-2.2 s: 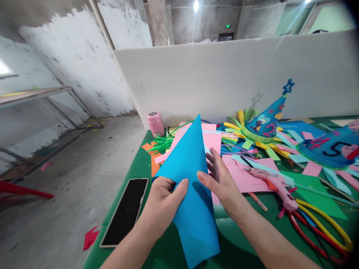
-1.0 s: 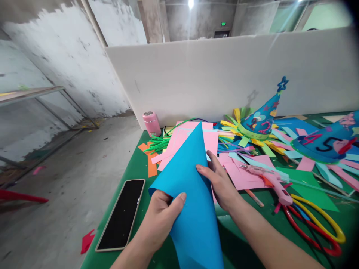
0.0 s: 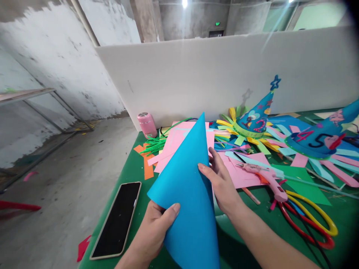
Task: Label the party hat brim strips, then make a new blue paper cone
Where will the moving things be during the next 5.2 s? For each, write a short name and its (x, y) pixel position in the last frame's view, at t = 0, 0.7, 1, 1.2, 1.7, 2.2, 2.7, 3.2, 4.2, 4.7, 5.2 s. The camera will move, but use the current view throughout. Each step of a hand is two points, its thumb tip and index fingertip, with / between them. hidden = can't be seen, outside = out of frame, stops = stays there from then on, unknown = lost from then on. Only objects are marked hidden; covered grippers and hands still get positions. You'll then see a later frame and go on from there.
blue paper cone: (188, 191) (186, 194) (187, 194) (188, 195) (195, 197) (195, 190) (192, 201) (191, 201) (190, 197) (191, 197) hidden
light blue paper strip: hidden (209, 159) (187, 152) stops
left hand: (182, 199)/(172, 179) (180, 196)/(173, 178) (181, 196)/(174, 179) (182, 195)/(177, 180) (183, 192)/(186, 180) (183, 187)/(189, 179) (189, 191)/(191, 209) (191, 191)/(183, 215) stops
right hand: (201, 162)/(210, 146) (222, 151)/(222, 142) (213, 155)/(224, 139) (212, 156)/(221, 138) (202, 154)/(205, 147) (203, 143)/(203, 130) (199, 192)/(195, 167) (196, 198)/(190, 168) (197, 199)/(194, 166) (201, 192)/(196, 167) (203, 188)/(201, 163)

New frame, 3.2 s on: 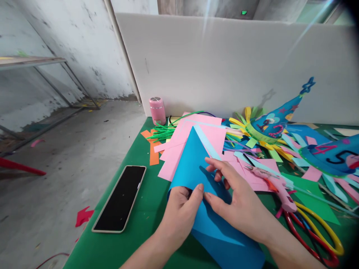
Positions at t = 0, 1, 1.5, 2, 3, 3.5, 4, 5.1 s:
blue paper cone: (203, 194) (203, 190) (204, 190) hidden hidden (207, 187) (204, 179) (216, 139)
right hand: (209, 193)/(206, 161) (210, 194)/(210, 160) (216, 188)/(213, 161) (219, 184)/(220, 158) (229, 169)/(225, 151) (233, 178)/(221, 165) (210, 182)/(207, 156) (254, 148)/(260, 126)

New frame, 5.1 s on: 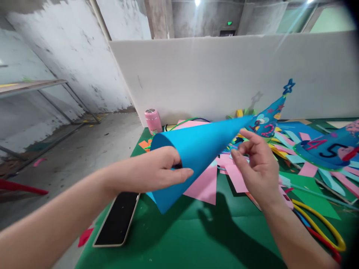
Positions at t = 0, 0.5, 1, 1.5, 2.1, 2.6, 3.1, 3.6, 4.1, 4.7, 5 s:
blue paper cone: (196, 148) (216, 167) (201, 150) (190, 160) (192, 158) (190, 159) (190, 160) (183, 165) (189, 192) (185, 189) (192, 186)
left hand: (190, 175)/(170, 171) (185, 179)/(194, 191) (180, 167)/(151, 125) (196, 185)/(171, 155) (198, 185)/(172, 158) (198, 185)/(173, 159) (197, 184)/(173, 161) (178, 183)/(161, 158) (181, 213)/(184, 195) (199, 218)/(195, 212) (196, 206)/(190, 216)
right hand: (236, 151)/(239, 131) (208, 181)/(200, 161) (223, 142)/(223, 140) (218, 154)/(217, 148) (215, 147)/(207, 133) (215, 146)/(205, 139) (214, 146)/(207, 149) (217, 156)/(224, 169) (206, 215)/(210, 228) (201, 219)/(205, 236) (201, 217)/(212, 238)

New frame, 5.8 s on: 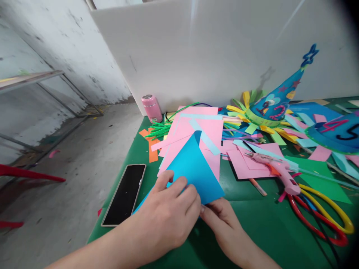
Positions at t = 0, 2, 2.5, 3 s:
blue paper cone: (185, 172) hidden (310, 97) (286, 104)
left hand: (197, 204)/(195, 207) (108, 153)/(109, 161) (202, 158)/(194, 135) (205, 167)/(205, 152)

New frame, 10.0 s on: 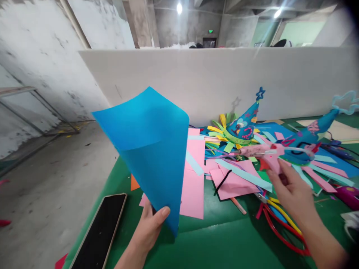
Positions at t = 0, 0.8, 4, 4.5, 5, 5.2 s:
blue paper cone: (157, 153) (156, 163) (158, 168) (157, 164) (172, 150) (176, 154)
pink hot glue gun: (268, 155) (247, 201) (289, 187) stops
scissors with red and yellow handles: (268, 204) (268, 204) hidden hidden (239, 159) (240, 157)
left hand: (167, 203)/(166, 184) (166, 213)/(163, 195) (165, 210)/(163, 195) (167, 204)/(160, 188) (168, 195)/(148, 176) (168, 196)/(148, 177)
right hand: (268, 173)/(271, 161) (248, 193)/(245, 185) unknown

